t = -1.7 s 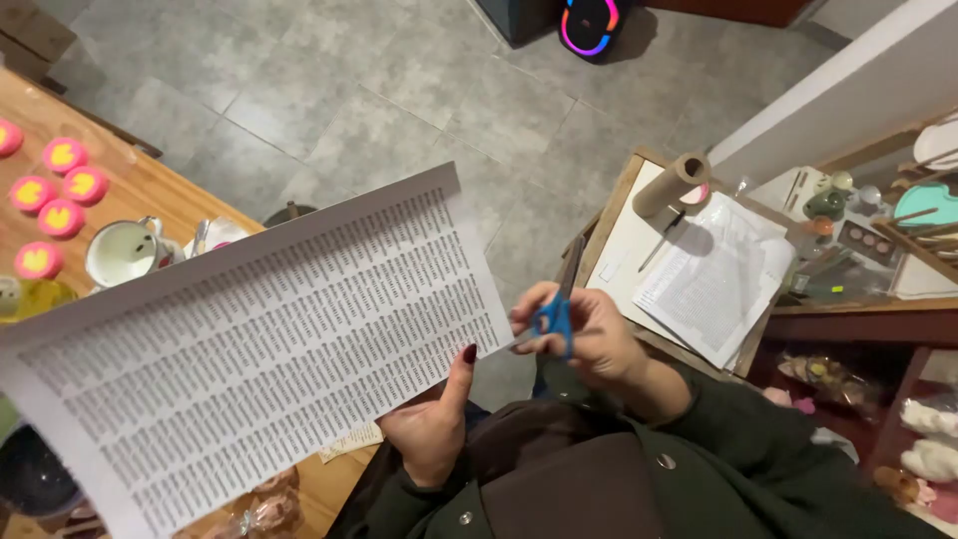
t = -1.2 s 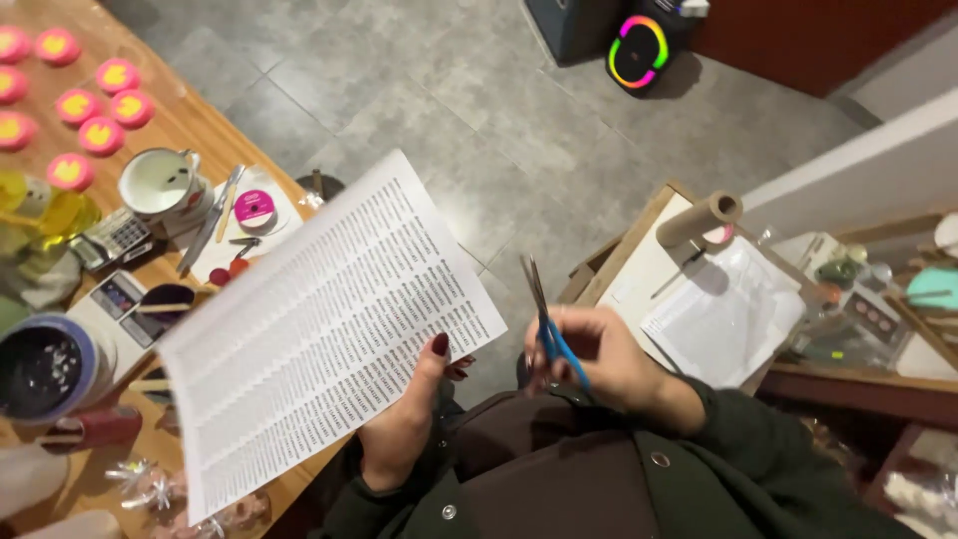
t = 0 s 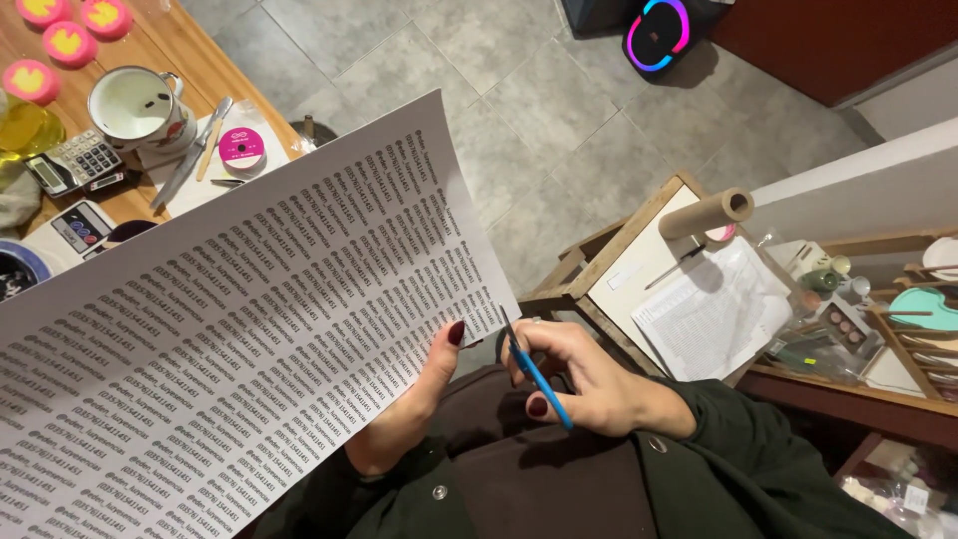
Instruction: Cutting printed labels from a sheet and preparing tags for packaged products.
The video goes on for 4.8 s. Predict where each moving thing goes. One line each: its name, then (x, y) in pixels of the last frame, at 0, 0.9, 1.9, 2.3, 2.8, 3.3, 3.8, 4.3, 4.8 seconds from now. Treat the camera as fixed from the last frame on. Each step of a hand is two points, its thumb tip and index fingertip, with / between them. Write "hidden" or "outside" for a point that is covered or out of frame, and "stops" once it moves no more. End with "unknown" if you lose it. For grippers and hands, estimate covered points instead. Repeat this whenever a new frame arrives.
right hand: (528, 410)/(525, 380) (523, 408)/(533, 393) (519, 392)/(528, 389) (527, 414)/(523, 389) (522, 414)/(526, 384) (524, 412)/(526, 384) (523, 412)/(526, 385) (517, 409)/(529, 392) (519, 396)/(529, 394)

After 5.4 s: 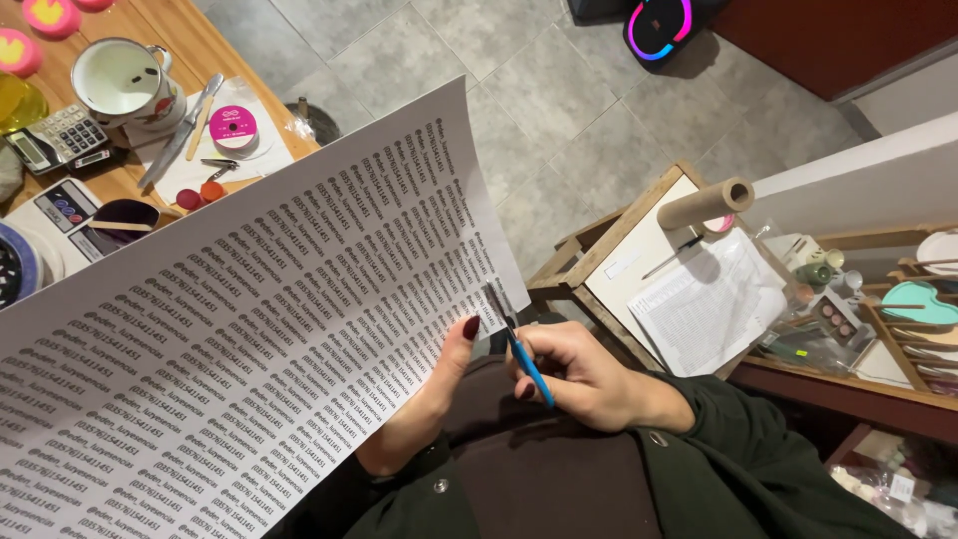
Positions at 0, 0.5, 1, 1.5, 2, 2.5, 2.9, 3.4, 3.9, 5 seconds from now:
printed label sheet: (266, 323) (266, 325) (258, 290) (271, 273) (284, 249) (294, 244) (296, 244) (297, 244) (297, 242) (340, 221)
blue-handled scissors: (518, 343) (515, 341) (612, 388) (615, 391) (608, 375) (597, 375) (597, 376) (596, 377) (593, 376) (623, 275)
small cut-out label: hidden hidden hidden hidden (523, 384) (525, 390) (525, 393) (525, 392) (523, 391) (488, 398)
left hand: (464, 332)/(463, 307) (465, 332)/(462, 309) (454, 349)/(457, 329) (485, 383)/(494, 363) (500, 399)/(514, 375) (507, 404)/(516, 371) (507, 402)/(515, 367) (508, 404)/(518, 367) (506, 403)/(518, 369) (464, 401)/(481, 375)
right hand: (515, 388)/(528, 382) (517, 383)/(526, 381) (627, 439)/(629, 392) (644, 435)/(654, 393) (640, 421)/(658, 378) (629, 408)/(643, 376) (630, 409)/(644, 376) (627, 408)/(650, 379) (627, 410)/(647, 387) (572, 279)/(615, 262)

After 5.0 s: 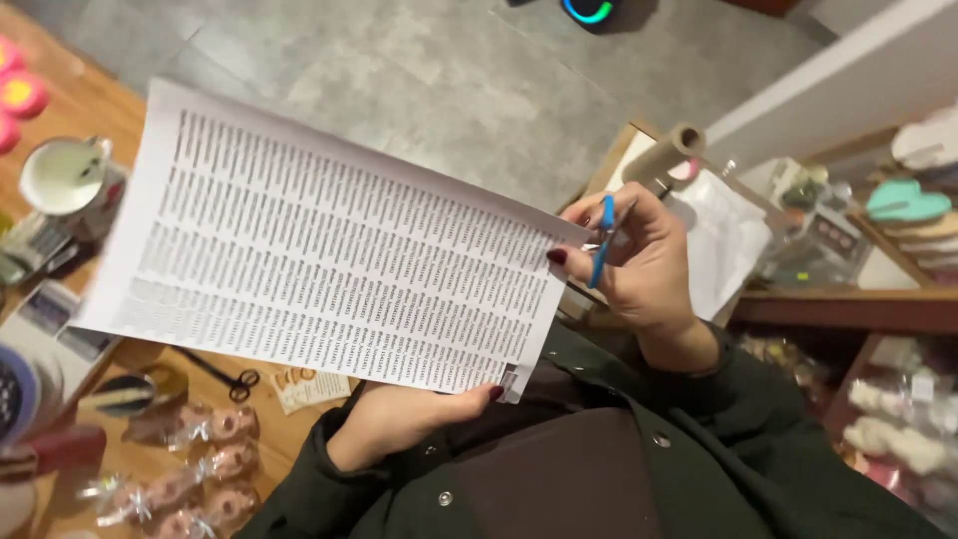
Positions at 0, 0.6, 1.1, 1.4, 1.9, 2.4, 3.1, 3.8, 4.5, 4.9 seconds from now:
printed label sheet: (337, 255) (898, 230) (723, 259) (705, 266) (710, 297) stops
blue-handled scissors: (605, 240) (908, 332) (746, 325) (606, 272) (313, 397) (268, 420) stops
small cut-out label: (510, 383) (509, 364) (509, 334) (447, 340) (317, 426) (269, 409) (265, 407) (261, 411) stops
left hand: (488, 391)/(499, 365) (499, 371)/(517, 337) (494, 340)/(499, 332) (443, 357)/(448, 345) (317, 435)/(320, 431) (260, 425)/(263, 417) (259, 420)/(261, 419) (258, 423)/(255, 429) stops
right hand: (560, 253)/(595, 229) (851, 323)/(882, 328) (730, 322)/(751, 337) (600, 282)/(608, 271) (329, 409)/(339, 391) (307, 430)/(322, 425) (300, 428)/(327, 430) stops

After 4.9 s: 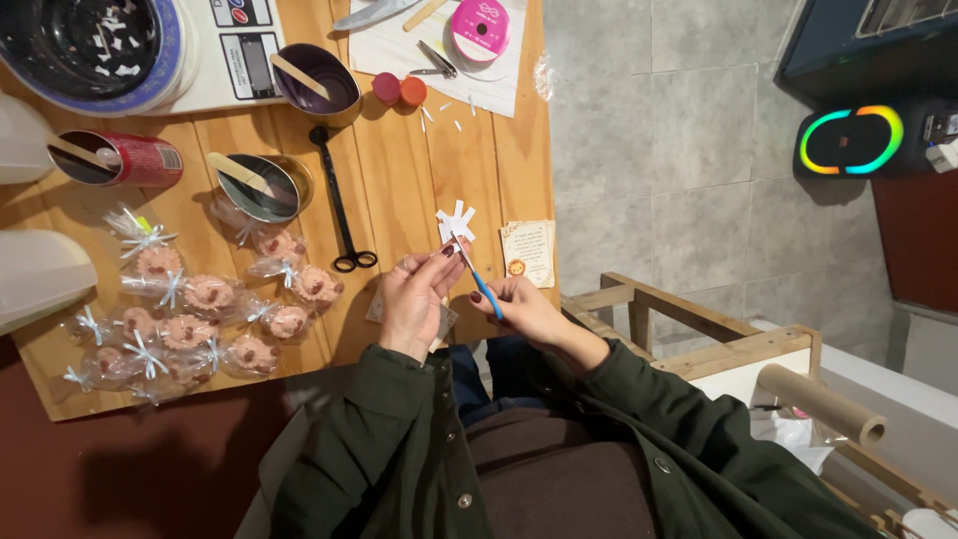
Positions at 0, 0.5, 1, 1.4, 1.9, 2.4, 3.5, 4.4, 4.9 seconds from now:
blue-handled scissors: (479, 280) (485, 265) (504, 159) (514, 138) (617, 155) stops
small cut-out label: (452, 247) (424, 251) (411, 256) (422, 274) (508, 321) (556, 363) (594, 390) stops
left hand: (441, 255)/(441, 256) (412, 263)/(417, 255) (402, 266)/(409, 258) (411, 285)/(417, 273) (479, 321)/(488, 308) (521, 346)/(534, 329) (573, 402)/(586, 391) stops
right hand: (476, 297)/(490, 316) (482, 277)/(495, 302) (519, 175)/(535, 169) (540, 161)/(541, 144) (517, 321)/(509, 308) (568, 378)/(563, 361) (615, 398)/(632, 396) (612, 394)/(628, 395) (608, 394)/(626, 398)

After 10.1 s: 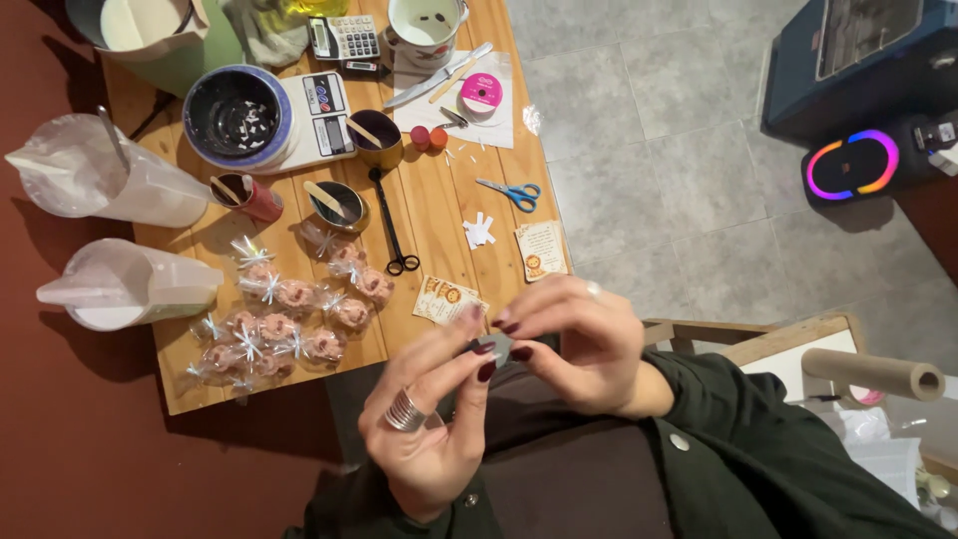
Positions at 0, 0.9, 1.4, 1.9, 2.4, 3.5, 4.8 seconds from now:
small cut-out label: (495, 349) (491, 347) (508, 368) (519, 398) (520, 399) (516, 399) (514, 404)
left hand: (485, 354)/(476, 346) (480, 362)/(478, 341) (500, 385)/(493, 366) (511, 405)/(506, 391) (515, 409)/(510, 392) (509, 403)/(504, 392) (504, 410)/(498, 397)
right hand: (513, 339)/(522, 324) (519, 355)/(508, 338) (523, 344)/(533, 347) (547, 402)/(538, 385) (542, 403)/(530, 386) (524, 397)/(526, 380) (535, 407)/(528, 394)

